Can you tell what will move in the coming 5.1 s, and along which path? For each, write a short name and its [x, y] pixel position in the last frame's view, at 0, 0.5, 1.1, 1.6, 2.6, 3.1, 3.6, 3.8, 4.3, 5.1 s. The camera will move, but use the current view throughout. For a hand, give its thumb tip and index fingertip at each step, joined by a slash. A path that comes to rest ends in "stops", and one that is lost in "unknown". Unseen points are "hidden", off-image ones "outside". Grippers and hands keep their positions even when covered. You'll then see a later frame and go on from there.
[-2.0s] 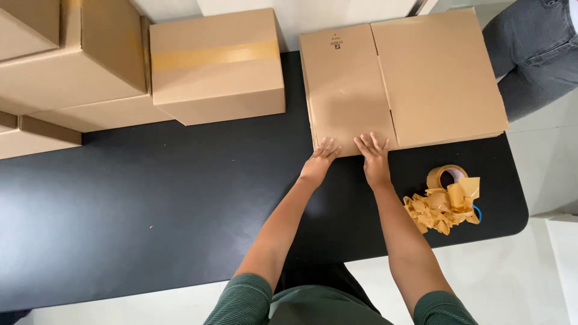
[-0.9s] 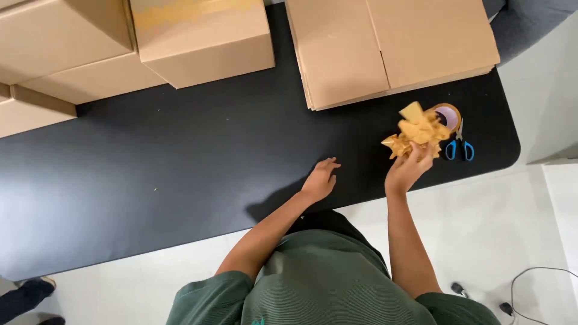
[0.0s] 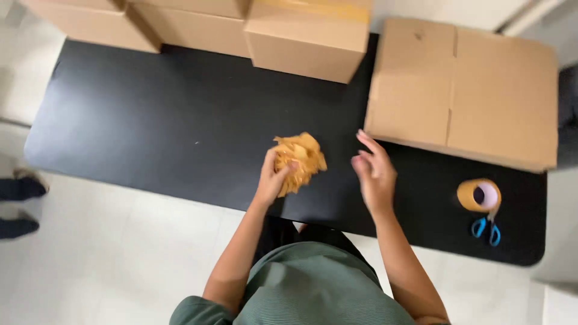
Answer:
crumpled ball of brown tape: [299, 162] [189, 142] [121, 132] [100, 120] [108, 130] stops
taped cardboard box: [309, 34] [309, 34] [309, 34] [309, 34] [293, 67] [302, 128] [282, 133] [272, 134] [278, 135] [280, 135]
left hand: [294, 157]/[284, 143] [196, 155]/[156, 147] [113, 128]/[92, 123] [98, 106]/[75, 98] [233, 85]/[223, 86] [228, 164]/[225, 167] [236, 160]/[239, 157] [199, 156]/[201, 135] [270, 164]/[258, 131] [268, 162]/[258, 130]
right hand: [353, 154]/[357, 140] [197, 121]/[195, 115] [179, 125]/[179, 110] [334, 47]/[348, 47] [327, 105]/[342, 110] [292, 194]/[294, 173] [262, 204]/[242, 186] [288, 158]/[284, 147] [291, 118]/[291, 122] [291, 117]/[290, 122]

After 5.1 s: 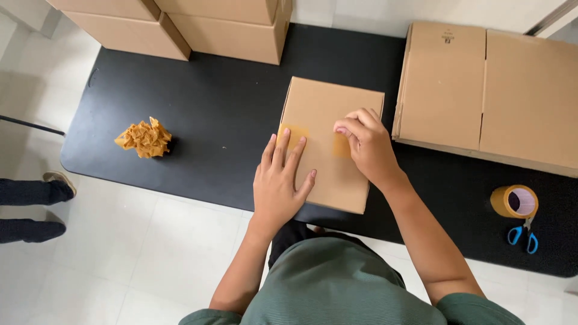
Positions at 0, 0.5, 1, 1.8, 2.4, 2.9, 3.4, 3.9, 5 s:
taped cardboard box: [329, 144] [331, 144] [330, 145] [327, 147] [343, 170] [324, 168] [324, 163] [325, 167] [331, 168]
strip of brown packing tape: [343, 144] [348, 144] [351, 146] [390, 148] [347, 172] [327, 167] [322, 162] [311, 158] [343, 169]
left hand: [314, 171]/[305, 139] [314, 171]/[305, 139] [314, 171]/[305, 140] [301, 171]/[293, 141] [269, 175]/[269, 158] [267, 180]/[262, 140] [269, 170]/[270, 139] [269, 166]/[271, 141] [311, 175]/[313, 154]
right hand: [337, 126]/[336, 131] [343, 127]/[340, 132] [336, 134]/[336, 136] [412, 136]/[414, 140] [303, 148]/[303, 149] [272, 143]/[273, 143] [290, 152]/[289, 153] [315, 144]/[313, 145] [333, 170]/[340, 161]

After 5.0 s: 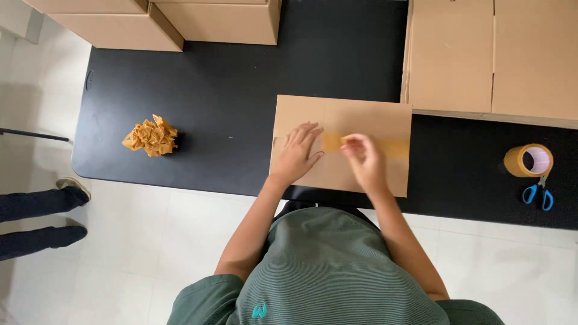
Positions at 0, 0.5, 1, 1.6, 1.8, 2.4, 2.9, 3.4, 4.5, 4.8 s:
strip of brown packing tape: [354, 144] [368, 148] [388, 143] [376, 143] [380, 147] [411, 144] [423, 151] [481, 147] [219, 164] [160, 145]
right hand: [344, 147]/[349, 136] [321, 147]/[322, 139] [410, 139]/[414, 132] [364, 146]/[376, 135] [383, 143]/[382, 140] [405, 138]/[415, 134] [428, 144]/[432, 140] [505, 151]/[504, 145] [226, 157]/[221, 150] [167, 136]/[164, 130]

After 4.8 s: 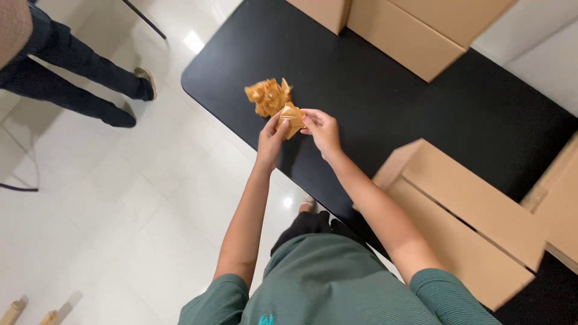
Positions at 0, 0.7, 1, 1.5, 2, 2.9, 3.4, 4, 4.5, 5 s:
crumpled ball of brown tape: [268, 96] [276, 95] [282, 91] [289, 94] stops
taped cardboard box: [456, 221] [456, 221] [456, 221] [458, 223] [454, 220] [458, 213] [497, 230] [453, 199] [556, 237] [529, 219]
strip of brown packing tape: [290, 120] [284, 89] hidden hidden hidden hidden hidden hidden hidden hidden
left hand: [288, 117]/[285, 107] [278, 107]/[267, 73] [289, 117]/[271, 83] [397, 172]/[415, 168] [444, 148]/[434, 146] [429, 233]/[426, 221] [434, 210]/[422, 204] [489, 295]/[499, 297] [471, 255]/[466, 255] [391, 202]/[395, 188]
right hand: [301, 116]/[301, 109] [296, 114]/[310, 94] [361, 124]/[364, 113] [478, 249]/[499, 237] [463, 288]/[467, 294] [475, 270]/[467, 261] outside/[570, 317] [503, 272]/[496, 267] outside [487, 249]/[552, 230]

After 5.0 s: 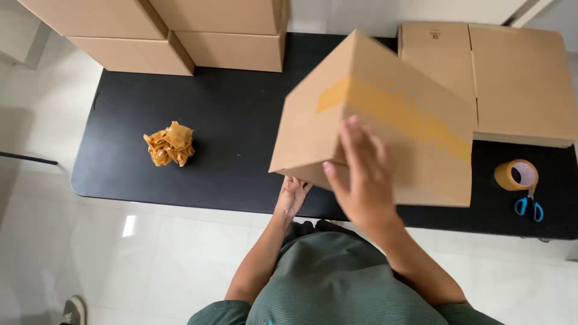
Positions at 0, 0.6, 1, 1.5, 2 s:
taped cardboard box: [372, 126] [347, 146] [346, 139] [344, 144] [383, 135]
left hand: [299, 177]/[295, 165] [300, 206]/[303, 208] [323, 183]/[324, 164] [292, 142]/[264, 122] [288, 150]/[272, 142]
right hand: [328, 163]/[344, 124] [278, 182]/[266, 167] [363, 165]/[358, 155] [413, 173]/[414, 163] [414, 180]/[414, 151]

